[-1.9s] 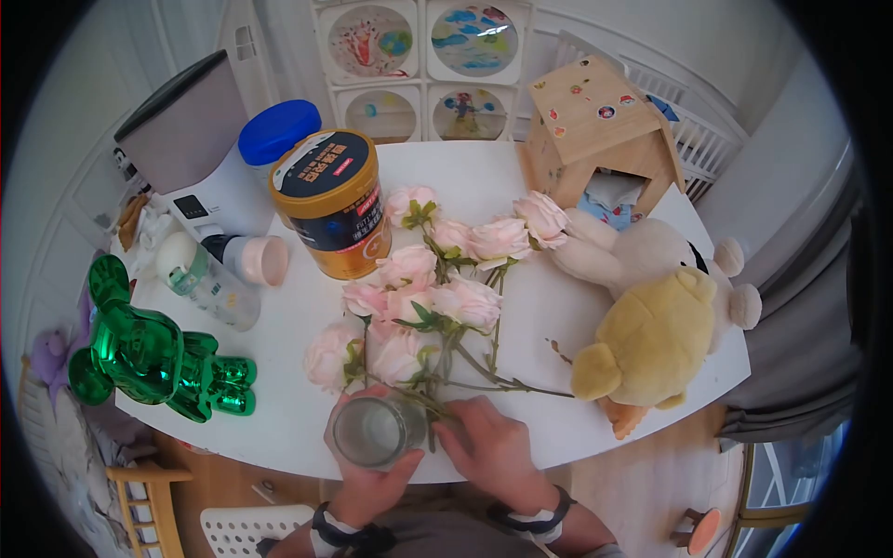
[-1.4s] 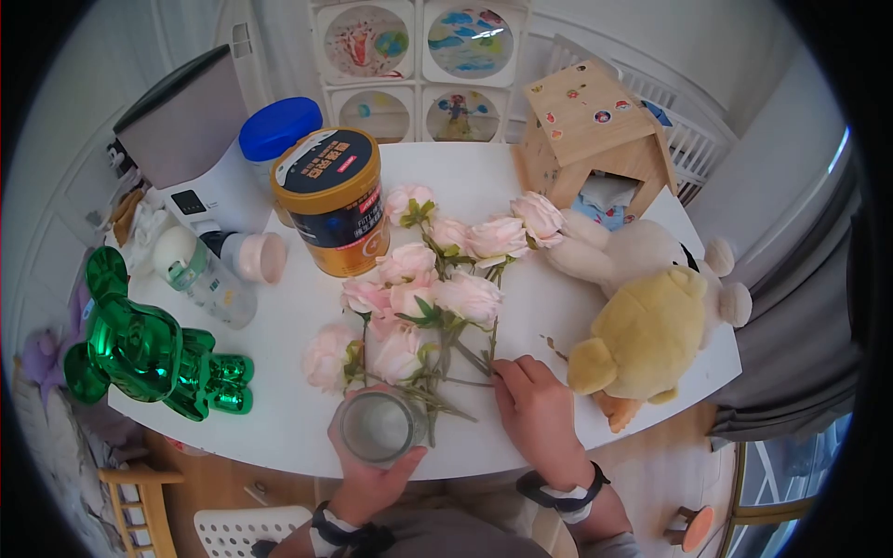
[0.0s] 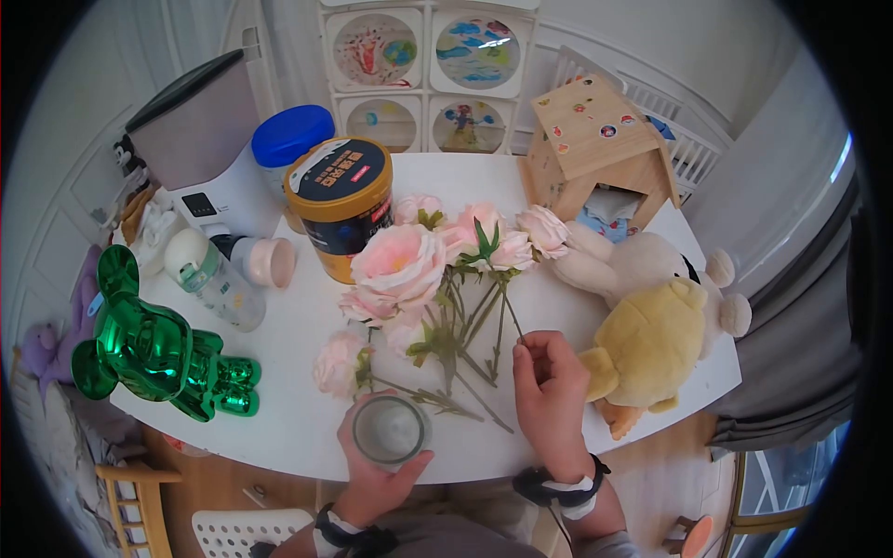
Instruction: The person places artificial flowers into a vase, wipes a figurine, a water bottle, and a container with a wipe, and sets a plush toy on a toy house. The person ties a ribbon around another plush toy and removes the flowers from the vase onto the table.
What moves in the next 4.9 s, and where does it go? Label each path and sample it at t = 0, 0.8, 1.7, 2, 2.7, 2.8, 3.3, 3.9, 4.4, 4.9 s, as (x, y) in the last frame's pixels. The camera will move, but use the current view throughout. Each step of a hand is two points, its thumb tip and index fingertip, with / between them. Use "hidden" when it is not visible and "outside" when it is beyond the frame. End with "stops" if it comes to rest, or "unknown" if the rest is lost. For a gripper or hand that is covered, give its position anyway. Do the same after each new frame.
peach-pink rose with dark green sepals: (479, 232) (646, 80) (267, 340) (252, 446) (248, 446) (248, 446) (251, 443) (250, 423) stops
pink artificial rose: (405, 332) (405, 332) (405, 332) (405, 341) (598, 302) (686, 322) (438, 317) (315, 345) (332, 313) (325, 315)
pink artificial rose: (399, 268) (399, 268) (399, 268) (399, 268) (399, 268) (399, 268) (399, 268) (399, 268) (391, 275) (608, 250)
left hand: (428, 453)/(364, 398) (429, 463)/(349, 395) (381, 414)/(357, 408) (384, 408)/(384, 393) (375, 414)/(403, 388) (375, 414)/(402, 385) (376, 413)/(382, 374) (389, 403)/(412, 387) stops
right hand: (520, 352)/(523, 347) (466, 443)/(493, 405) (480, 394)/(481, 366) (460, 386)/(459, 366) (529, 349)/(528, 329) (588, 355)/(584, 330) (430, 398)/(421, 365) (415, 355)/(401, 337) (430, 315)/(430, 302) (544, 265)/(533, 244)

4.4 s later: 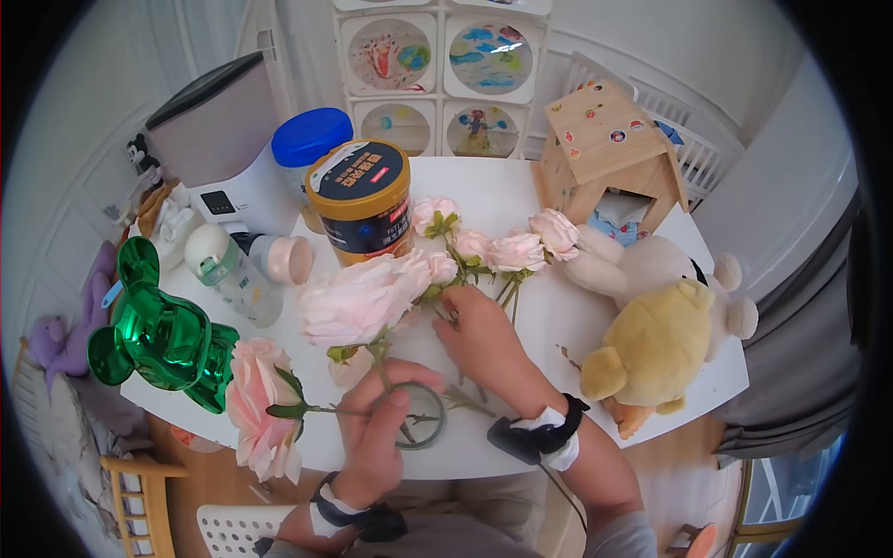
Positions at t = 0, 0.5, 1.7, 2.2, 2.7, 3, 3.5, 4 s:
peach-pink rose with dark green sepals: (265, 409) (264, 409) (263, 420) (263, 411) (269, 412) (269, 408) (264, 416) (265, 456)
pink artificial rose: (356, 301) (349, 303) (330, 360) (332, 354) (339, 353) (347, 357) (344, 361) (317, 385)
pink artificial rose: (407, 273) (617, 249) (413, 293) (432, 318) (470, 389) (468, 391) (445, 376) (396, 336)
pink artificial rose: (516, 251) (516, 251) (516, 251) (516, 251) (516, 251) (516, 248) (605, 264) (586, 359)
left hand: (399, 392)/(429, 378) (398, 392)/(429, 376) (403, 405)/(410, 365) (401, 402)/(412, 375) (404, 407)/(409, 374) (405, 410)/(400, 361) (414, 412)/(396, 344) (407, 405)/(403, 361)
right hand: (445, 312)/(445, 300) (556, 262)/(545, 242) (402, 383)/(393, 369) (410, 382)/(402, 351) (509, 311)/(525, 281) (508, 317)/(514, 294) (558, 341)/(572, 306) (479, 431)/(476, 383)

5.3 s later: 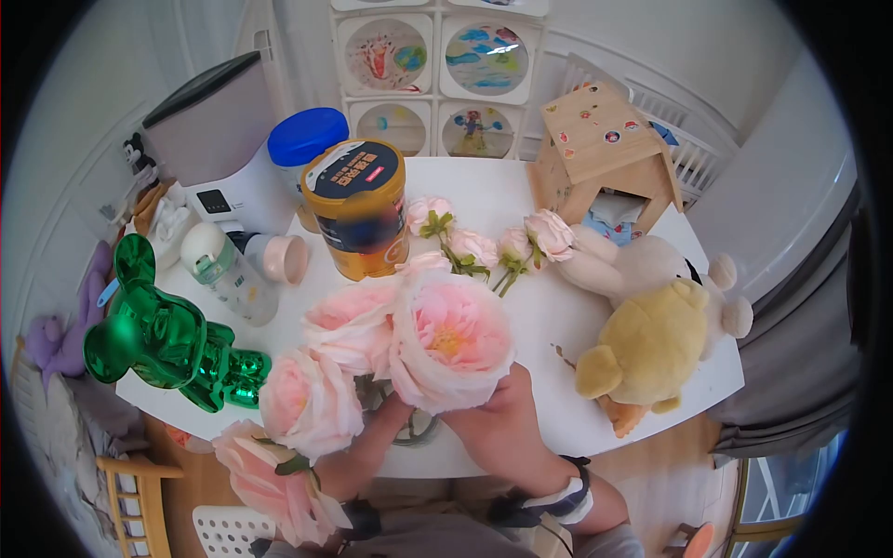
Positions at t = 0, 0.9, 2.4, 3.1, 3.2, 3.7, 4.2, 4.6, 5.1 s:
peach-pink rose with dark green sepals: (279, 484) (294, 493) (321, 518) (325, 518) (321, 517) (318, 517) (321, 517) (328, 519) (345, 527)
pink artificial rose: (310, 402) (313, 407) (313, 431) (310, 429) (306, 428) (304, 428) (306, 424) (308, 427) (314, 443)
pink artificial rose: (354, 325) (349, 334) (326, 350) (311, 343) (306, 344) (303, 344) (303, 343) (304, 344) (301, 356)
pink artificial rose: (449, 339) (431, 305) (370, 281) (376, 276) (373, 277) (371, 275) (368, 274) (364, 276) (348, 288)
pink artificial rose: (550, 234) (569, 228) (459, 325) (428, 350) (424, 347) (420, 349) (421, 341) (415, 333) (412, 341)
pink artificial rose: (426, 265) (426, 265) (426, 265) (426, 265) (426, 265) (439, 263) (742, 315) (521, 379) (520, 344)
left hand: (401, 384)/(401, 357) (409, 383)/(415, 374) (410, 394)/(401, 366) (411, 395)/(406, 375) (409, 396)/(405, 378) (397, 398)/(397, 385) (381, 406)/(383, 399) (367, 408)/(371, 406) (358, 413)/(361, 419)
right hand: (422, 404)/(423, 347) (516, 283)/(520, 266) (437, 396)/(425, 351) (469, 327)/(468, 303) (457, 331)/(464, 307) (454, 330)/(457, 328) (593, 396)/(605, 357) (427, 447)/(413, 412) (434, 416)/(431, 382)

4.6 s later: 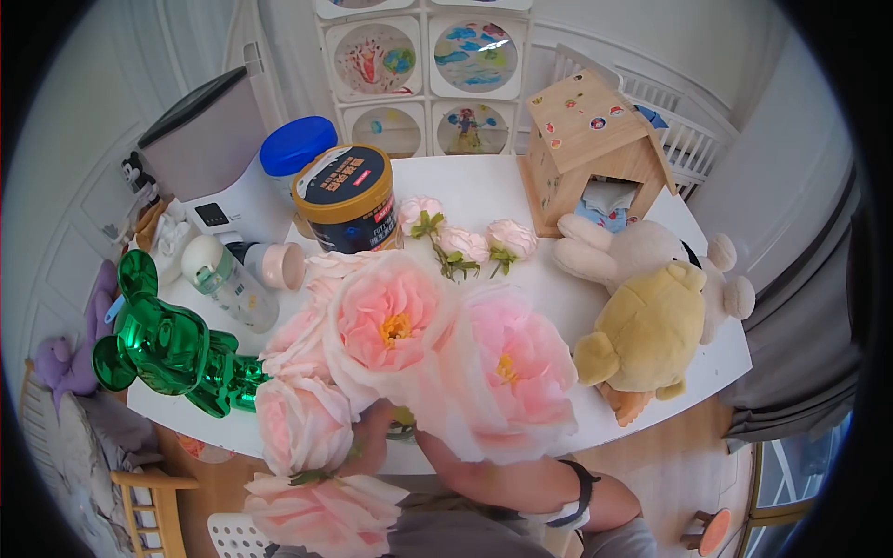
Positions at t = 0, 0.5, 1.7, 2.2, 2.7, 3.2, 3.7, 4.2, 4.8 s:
peach-pink rose with dark green sepals: (325, 513) (340, 520) (350, 499) (353, 497) (350, 499) (308, 505) (338, 498) (347, 503) (367, 479)
pink artificial rose: (304, 424) (309, 439) (305, 424) (306, 427) (303, 427) (296, 422) (295, 423) (299, 438) (283, 432)
pink artificial rose: (297, 345) (294, 356) (291, 368) (289, 365) (284, 366) (283, 361) (286, 361) (284, 371) (281, 379)
pink artificial rose: (335, 273) (319, 282) (306, 292) (304, 291) (298, 292) (300, 288) (296, 292) (287, 298) (271, 307)
pink artificial rose: (392, 326) (385, 331) (370, 329) (373, 328) (369, 326) (367, 325) (373, 328) (363, 321) (334, 321)
pink artificial rose: (505, 370) (499, 332) (481, 325) (485, 326) (480, 322) (477, 307) (483, 310) (464, 283) (424, 258)
pink artificial rose: (512, 239) (512, 239) (516, 239) (538, 250) (703, 401) (520, 456) (475, 417) (494, 386) (468, 347)
left hand: (360, 404)/(365, 402) (350, 409)/(354, 414) (372, 420)/(363, 436) (367, 430)/(353, 450) (373, 426)/(364, 441) (375, 420)/(369, 434) (376, 418)/(372, 428) (380, 415)/(376, 424) (395, 414)/(394, 422)
right hand: (421, 441)/(404, 407) (424, 410)/(419, 376) (481, 307)/(479, 277) (508, 302)/(522, 280) (535, 458)/(563, 427) (420, 476)/(431, 411) (396, 456)/(406, 393) (420, 415)/(422, 376) (483, 355)/(475, 328)

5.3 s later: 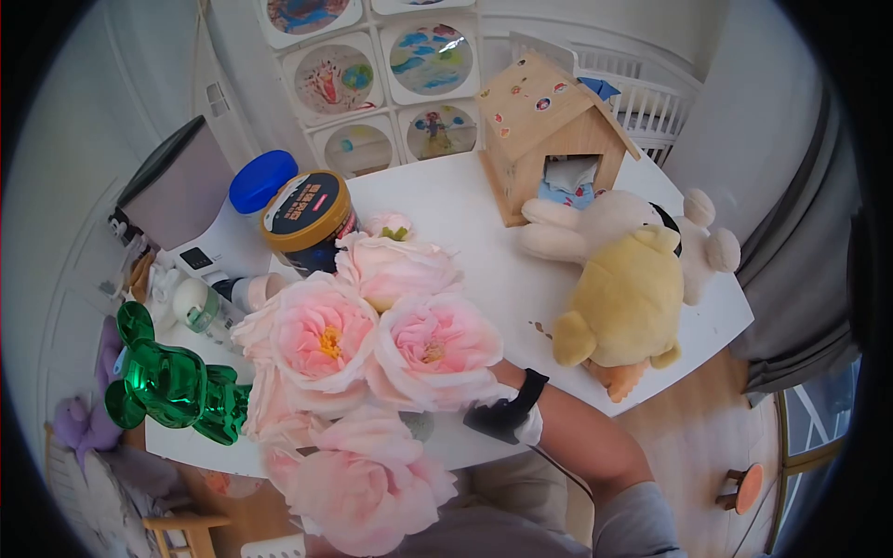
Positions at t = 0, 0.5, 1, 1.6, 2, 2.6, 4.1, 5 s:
peach-pink rose with dark green sepals: (366, 480) (369, 476) (379, 481) (381, 481) (395, 483) (375, 471) (346, 493) (360, 465)
pink artificial rose: (282, 460) (284, 460) (294, 461) (296, 463) (308, 462) (294, 457) hidden hidden
pink artificial rose: (322, 339) (326, 337) (331, 343) (336, 344) (346, 345) (341, 333) (331, 322) (314, 326)
pink artificial rose: (398, 269) (393, 267) (405, 272) (408, 272) (417, 274) (419, 266) (409, 251) (376, 243)
pink artificial rose: (434, 350) (433, 347) (443, 352) (445, 354) (460, 353) (450, 343) (432, 309) (413, 308)
pink artificial rose: (389, 226) (399, 233) (393, 218) (523, 293) (628, 359) (666, 449) (435, 407) (470, 378)
left hand: (375, 419)/(375, 424) (382, 419)/(383, 424) (380, 414)/(381, 419) (381, 413)/(383, 417) (378, 411)/(379, 413) (378, 414)/(380, 415) (391, 413)/(393, 410) (397, 413)/(397, 410)
right hand: (387, 348)/(383, 315) (459, 319)/(464, 286) (479, 354)/(467, 324) (442, 387)/(416, 374) (463, 382)/(451, 370) (422, 442)/(415, 413) (420, 424)/(411, 391) (436, 360)/(432, 327)

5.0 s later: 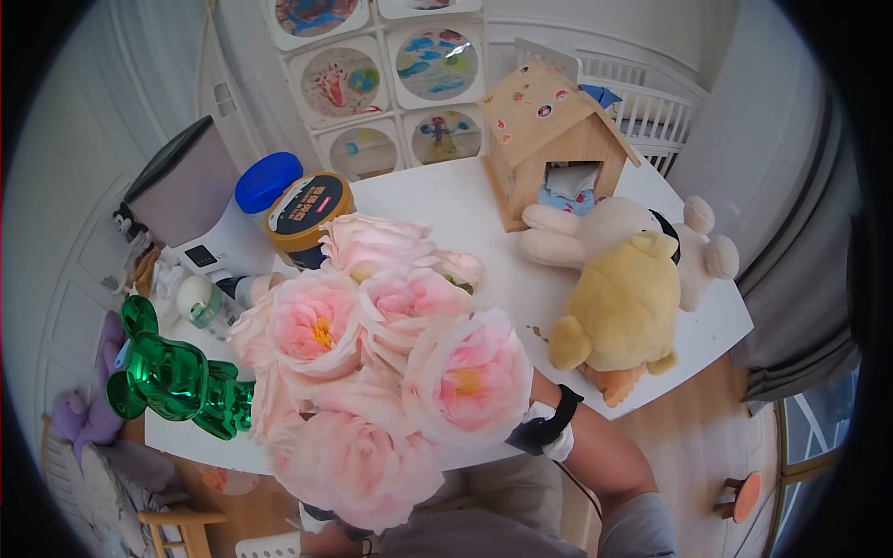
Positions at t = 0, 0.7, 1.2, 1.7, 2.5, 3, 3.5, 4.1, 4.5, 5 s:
peach-pink rose with dark green sepals: (357, 463) (331, 439) (335, 450) (341, 431) (336, 417) (330, 413) (331, 421) (342, 427) (323, 425) (334, 423)
pink artificial rose: (276, 407) (266, 392) (266, 398) (271, 386) hidden hidden hidden hidden hidden hidden
pink artificial rose: (315, 325) (314, 321) (320, 321) (326, 312) stops
pink artificial rose: (378, 246) (383, 248) (393, 250) (391, 244) (400, 248) (396, 247) (388, 250) (390, 243) (382, 245) (394, 247)
pink artificial rose: (413, 310) (415, 316) (424, 321) (420, 306) (428, 308) (424, 305) (425, 313) (422, 311) (420, 317) (428, 322)
pink artificial rose: (467, 379) (462, 391) (472, 408) (474, 373) (479, 369) (477, 358) (479, 370) (492, 319) (486, 352) (486, 383)
pink artificial rose: (460, 271) (513, 268) (733, 464) (541, 484) hidden hidden hidden hidden hidden hidden
right hand: (434, 361)/(431, 329) (471, 340)/(469, 328) (635, 502)/(626, 486) (484, 515)/(466, 466) unknown

